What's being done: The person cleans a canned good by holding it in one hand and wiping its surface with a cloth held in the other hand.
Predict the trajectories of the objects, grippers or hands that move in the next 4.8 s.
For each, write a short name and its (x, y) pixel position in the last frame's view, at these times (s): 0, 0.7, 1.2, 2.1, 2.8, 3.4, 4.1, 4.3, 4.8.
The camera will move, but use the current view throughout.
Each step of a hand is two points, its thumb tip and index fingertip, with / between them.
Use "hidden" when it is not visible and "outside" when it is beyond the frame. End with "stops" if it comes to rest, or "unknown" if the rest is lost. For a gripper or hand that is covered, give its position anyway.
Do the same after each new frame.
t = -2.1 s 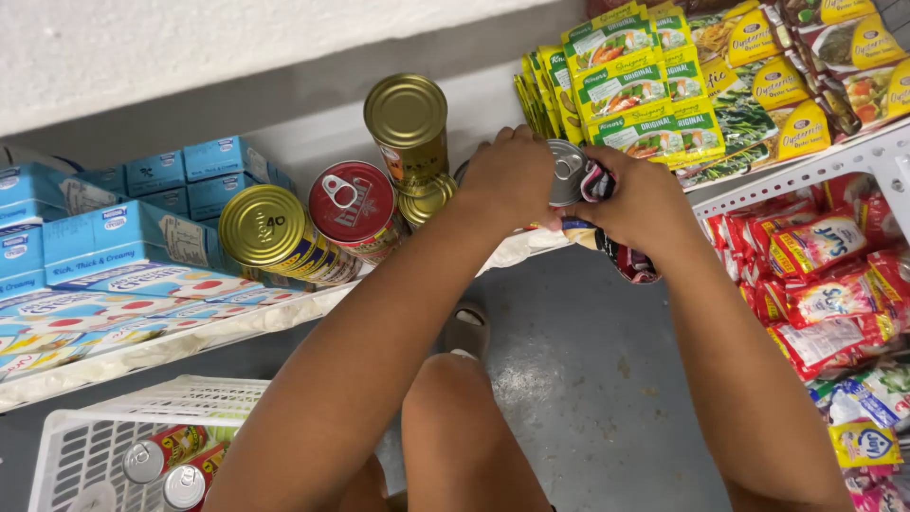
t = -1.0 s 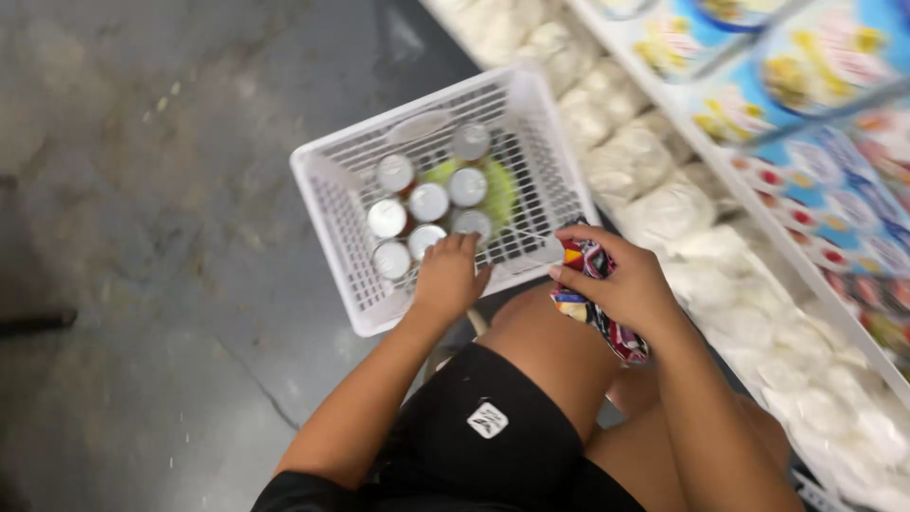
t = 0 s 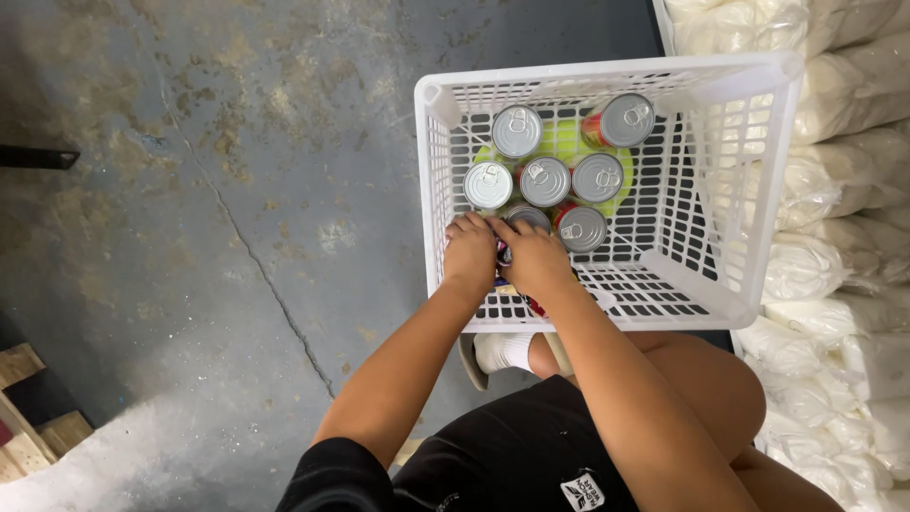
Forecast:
multicolored patterned cloth: (515, 273) (667, 318) (629, 341) (559, 267) (524, 294) (526, 329) (557, 295) (517, 345) (508, 351)
red corn can with pull-tab lid: hidden (603, 296) (557, 287) (521, 309) (477, 302) (476, 316) (518, 348) (490, 318) (494, 313)
left hand: (473, 246)/(468, 224) (589, 338)/(582, 242) (577, 323)/(529, 221) (496, 275)/(504, 257) (458, 274)/(461, 247) (462, 292)/(446, 259) (499, 303)/(494, 275) (458, 291)/(464, 264) (444, 291)/(456, 262)
right hand: (499, 271)/(489, 216) (624, 329)/(619, 257) (597, 340)/(600, 248) (570, 249)/(539, 215) (538, 319)/(523, 261) (524, 351)/(538, 288) (556, 302)/(578, 247) (513, 362)/(510, 332) (508, 372)/(496, 349)

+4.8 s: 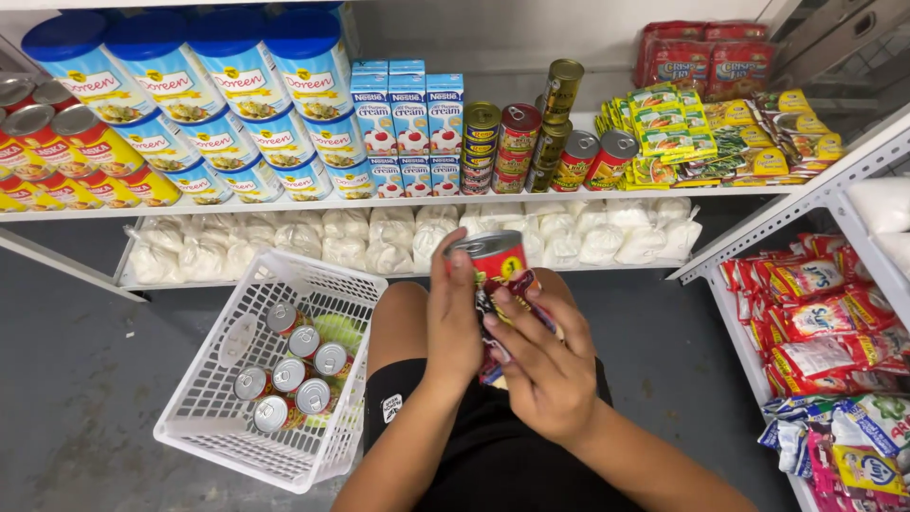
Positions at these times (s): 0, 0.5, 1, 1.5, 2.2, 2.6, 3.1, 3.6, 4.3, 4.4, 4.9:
multicolored patterned cloth: (506, 321) (510, 321) (527, 308) (539, 301) (511, 305) (528, 284) (545, 287) (524, 296) (549, 347) (534, 356) (543, 387)
red corn can with pull-tab lid: (496, 287) (485, 297) (485, 315) (498, 323) (476, 306) (496, 324) (506, 340) (494, 338) (493, 332) (493, 316) (511, 337)
left hand: (449, 256)/(464, 231) (433, 265)/(454, 237) (425, 271)/(460, 248) (449, 277)/(481, 253) (428, 267)/(461, 244) (451, 279)/(479, 254) (479, 286)/(487, 259) (456, 278)/(473, 256) (489, 324)/(464, 259) (498, 317)/(461, 261) (529, 347)/(492, 277)
right hand: (504, 343)/(494, 317) (518, 340)/(516, 308) (544, 301)/(532, 268) (550, 286)/(536, 250) (519, 323)/(522, 274) (543, 282)/(539, 240) (537, 297)/(553, 252) (521, 306)/(524, 284) (555, 347)/(556, 316) (532, 368)/(540, 348) (542, 399)/(551, 379)

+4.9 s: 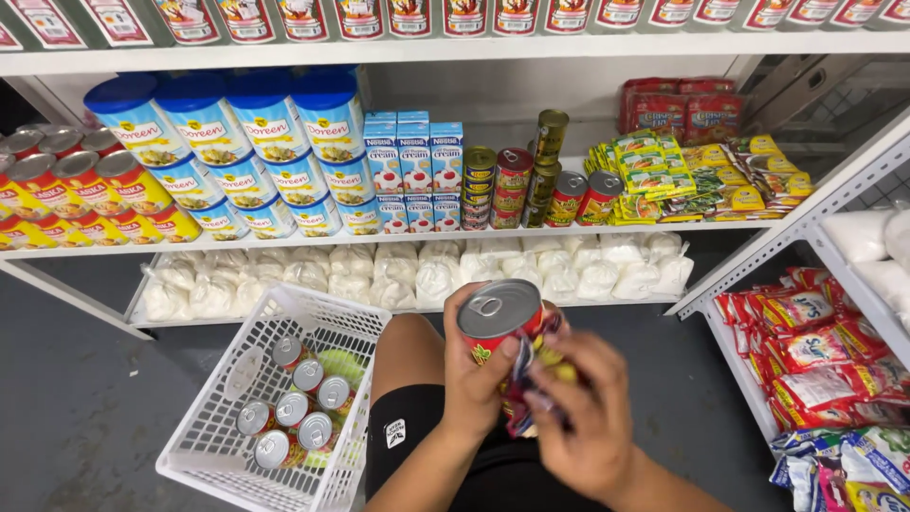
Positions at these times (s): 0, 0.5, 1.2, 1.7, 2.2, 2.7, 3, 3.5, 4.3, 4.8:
multicolored patterned cloth: (530, 377) (522, 384) (525, 376) (514, 369) (551, 350) (554, 342) (552, 328) (563, 325) (549, 356) (564, 421)
red corn can with pull-tab lid: (502, 338) (500, 338) (495, 337) (493, 334) (501, 346) (511, 334) (514, 341) (524, 340) (503, 337) (509, 354)
left hand: (517, 343)/(485, 288) (501, 345)/(488, 290) (498, 333)/(485, 283) (495, 323)/(486, 282) (482, 314)/(473, 280) (465, 296)/(479, 283) (502, 300)/(499, 278) (479, 296)/(501, 274) (488, 307)/(481, 269) (541, 377)/(487, 284)
right hand: (530, 389)/(537, 368) (537, 391)/(534, 374) (528, 381)/(532, 359) (522, 376)/(521, 357) (555, 334)/(554, 312) (556, 304)/(545, 286) (553, 324)/(552, 303) (565, 298)/(554, 274) (552, 318)/(538, 298) (551, 326)/(524, 321)

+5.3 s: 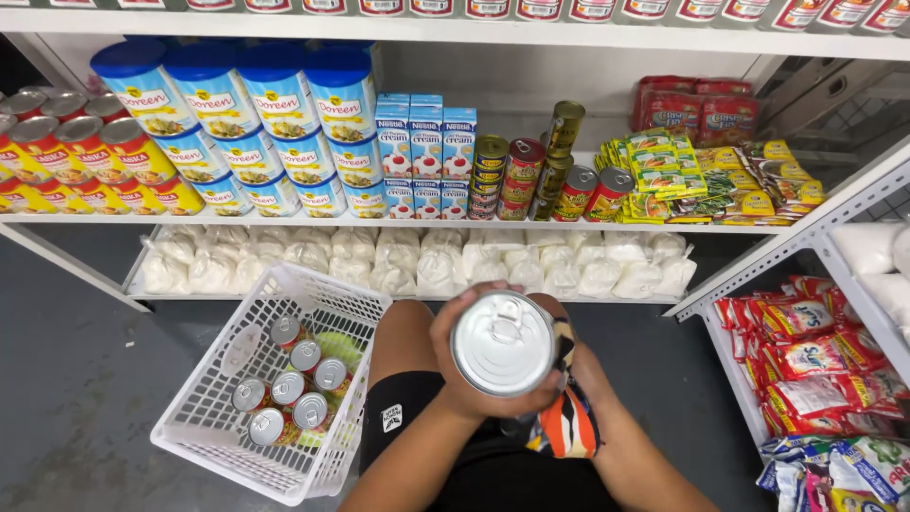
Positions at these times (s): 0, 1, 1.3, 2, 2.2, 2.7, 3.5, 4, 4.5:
multicolored patterned cloth: (564, 412) (562, 403) (555, 407) (576, 384) (563, 405) (566, 398) (565, 398) (559, 385) (550, 398)
red corn can with pull-tab lid: (505, 346) (507, 312) (515, 336) (496, 329) (520, 340) (525, 335) (534, 318) (504, 291) (500, 297)
left hand: (553, 382)/(470, 297) (561, 349)/(480, 271) (566, 368)/(484, 283) (551, 359)/(466, 281) (566, 366)/(483, 285) (553, 353)/(480, 278) (581, 354)/(498, 270) (536, 305)/(459, 244) (532, 315)/(458, 250)
right hand: (553, 327)/(530, 324) (567, 328)/(533, 336) (559, 315)/(542, 308) (582, 323)/(540, 307) (558, 326)/(536, 307) (567, 323)/(539, 321) (564, 322)/(539, 323) (559, 328)/(537, 306) (545, 360)/(526, 340)

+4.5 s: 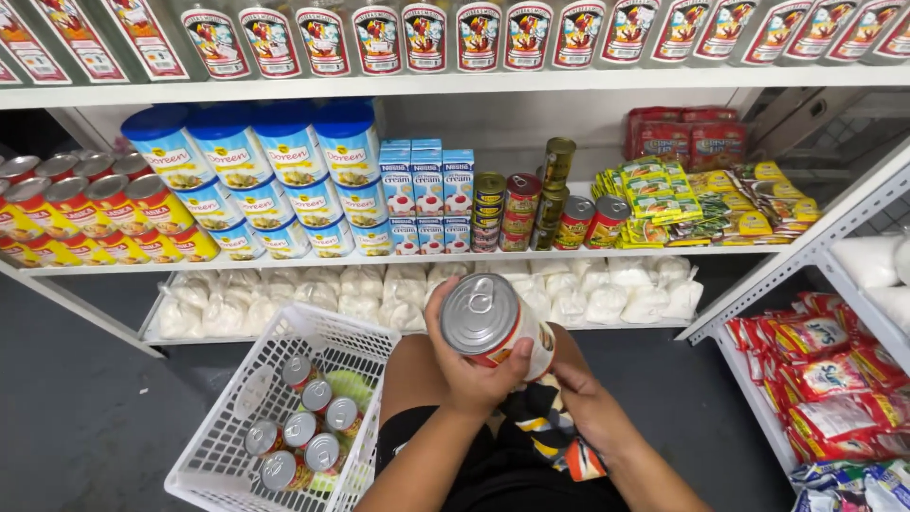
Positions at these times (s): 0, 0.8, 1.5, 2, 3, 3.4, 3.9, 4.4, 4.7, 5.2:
multicolored patterned cloth: (555, 427) (561, 429) (562, 409) (572, 393) (541, 323) (540, 366) (538, 376) (540, 367) (544, 326) (535, 358)
red corn can with pull-tab lid: (495, 327) (507, 342) (492, 339) (472, 329) (521, 371) (498, 337) (495, 333) (488, 338) (514, 358) (498, 344)
left hand: (526, 344)/(454, 283) (551, 377)/(481, 289) (516, 351)/(465, 290) (520, 354)/(452, 289) (494, 331)/(510, 307) (466, 311)/(481, 292) (463, 307)/(481, 287) (442, 307)/(472, 284) (492, 320)/(499, 297) (482, 319)/(475, 287)
right hand: (547, 387)/(528, 368) (552, 361)/(533, 326) (563, 360)/(533, 335) (587, 361)/(566, 350) (541, 346)/(540, 318) (541, 385)/(533, 354) (538, 393)/(524, 373) (543, 382)/(536, 357) (547, 341)/(544, 311) (537, 377)/(535, 347)

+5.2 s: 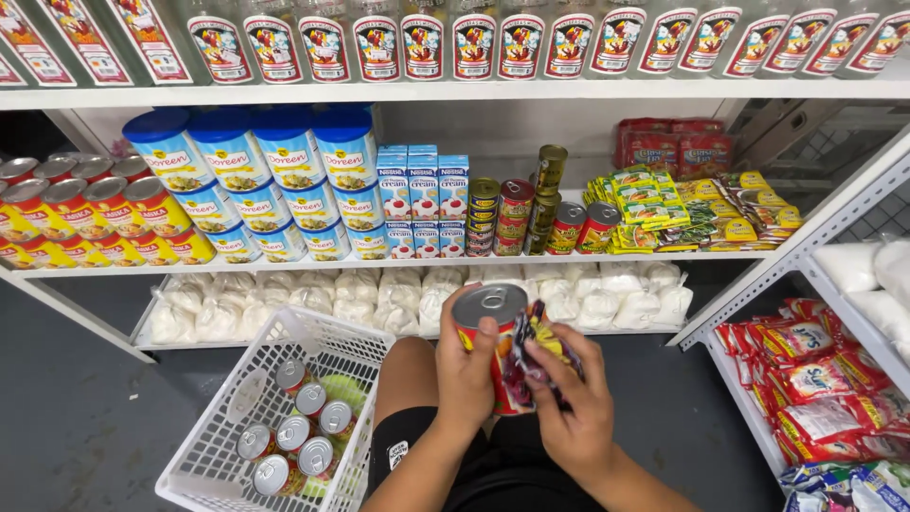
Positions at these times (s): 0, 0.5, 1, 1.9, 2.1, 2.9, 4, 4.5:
multicolored patterned cloth: (532, 356) (527, 364) (527, 372) (542, 338) (518, 383) (559, 329) (571, 327) (556, 343)
red corn can with pull-tab lid: (496, 341) (496, 324) (486, 331) (501, 360) (496, 340) (514, 368) (516, 362) (508, 360)
left hand: (481, 316)/(474, 287) (482, 312)/(481, 288) (464, 309)/(473, 284) (479, 323)/(490, 295) (478, 320)/(484, 296) (489, 325)/(503, 303) (499, 322)/(509, 298) (491, 322)/(497, 297)
right hand: (534, 374)/(532, 344) (516, 405)/(526, 361) (519, 399)/(536, 360) (552, 364)/(550, 333) (514, 418)/(498, 397) (567, 334)/(558, 303) (568, 335)/(589, 292) (553, 343)/(553, 310)

